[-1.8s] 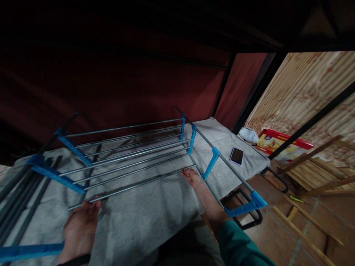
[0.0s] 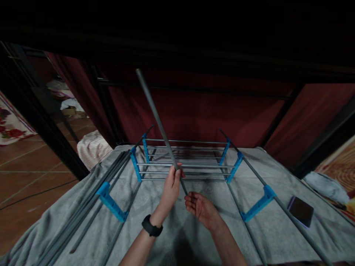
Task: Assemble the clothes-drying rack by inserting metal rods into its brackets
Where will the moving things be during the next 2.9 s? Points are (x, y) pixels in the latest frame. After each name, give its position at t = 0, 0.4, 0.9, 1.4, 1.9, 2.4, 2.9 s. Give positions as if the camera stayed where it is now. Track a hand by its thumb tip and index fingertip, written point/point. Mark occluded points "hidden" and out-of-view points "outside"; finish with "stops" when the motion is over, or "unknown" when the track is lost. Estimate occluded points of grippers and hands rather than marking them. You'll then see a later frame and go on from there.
grey metal rod: (171, 154) (195, 167) (188, 179) (184, 181) (182, 160) (169, 152) (176, 173)
left hand: (180, 169)/(182, 167) (186, 176)/(190, 172) (182, 181)/(186, 177) (182, 183)/(181, 182) (182, 165)/(180, 166) (183, 157)/(177, 159) (185, 170)/(181, 172)
right hand: (190, 194)/(191, 195) (208, 179)/(208, 177) (223, 167)/(223, 166) (221, 164)/(222, 170) (209, 174)/(207, 173) (198, 197)/(195, 199) (222, 184)/(225, 189)

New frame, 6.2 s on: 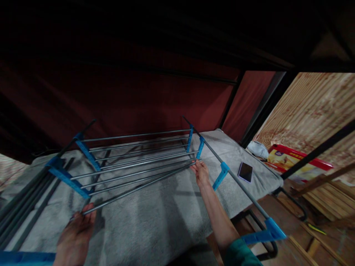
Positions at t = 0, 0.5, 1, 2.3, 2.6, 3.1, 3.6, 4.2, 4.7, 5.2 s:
right hand: (194, 157)/(198, 163) (195, 159)/(198, 166) (195, 167)/(198, 174) (192, 184)/(195, 180) (191, 182)/(195, 180) (189, 171)/(191, 171) (187, 172)/(192, 170) (187, 173)/(192, 170) (193, 168)/(193, 168) (195, 172)/(197, 175)

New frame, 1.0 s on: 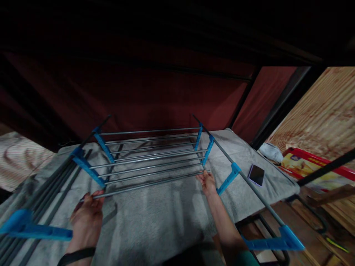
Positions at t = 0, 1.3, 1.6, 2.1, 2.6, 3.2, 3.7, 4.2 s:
grey metal rod: (151, 183) (156, 185) (157, 184) (152, 180) (155, 178) (155, 179) (156, 180) (160, 181)
right hand: (203, 166)/(206, 173) (199, 182)/(202, 179) (198, 180)/(202, 178) (196, 169)/(199, 169) (195, 170)/(199, 169) (195, 171)/(200, 168) (201, 167)/(201, 167) (202, 170)/(205, 174)

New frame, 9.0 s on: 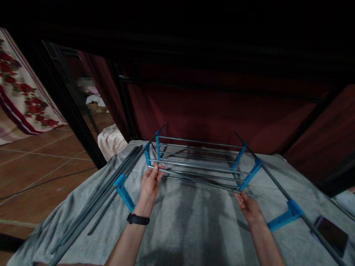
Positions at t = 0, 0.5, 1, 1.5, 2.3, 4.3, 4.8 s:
grey metal rod: (197, 180) (196, 183) (195, 188) (196, 187) (197, 185) (193, 171) (191, 166)
right hand: (238, 191)/(244, 193) (237, 196)/(241, 197) (237, 205)/(239, 200) (237, 203)/(240, 200) (241, 203)/(244, 200) (241, 161)/(244, 164) (241, 161)/(245, 164)

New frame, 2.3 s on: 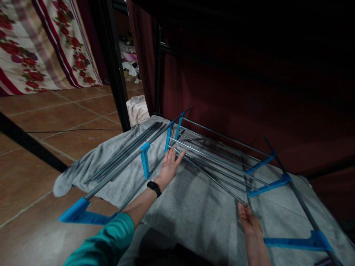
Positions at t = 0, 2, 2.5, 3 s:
grey metal rod: (206, 175) (203, 160) (203, 155) (206, 150)
right hand: (245, 207)/(249, 205) (263, 169)/(266, 173) (264, 169)/(267, 173) (261, 169)/(265, 172)

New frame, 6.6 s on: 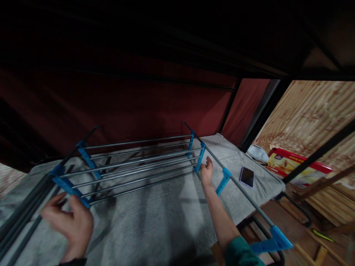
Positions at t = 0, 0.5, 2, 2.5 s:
right hand: (202, 164)/(205, 157) (197, 177)/(197, 169) (196, 174)/(196, 170) (196, 174)/(196, 170)

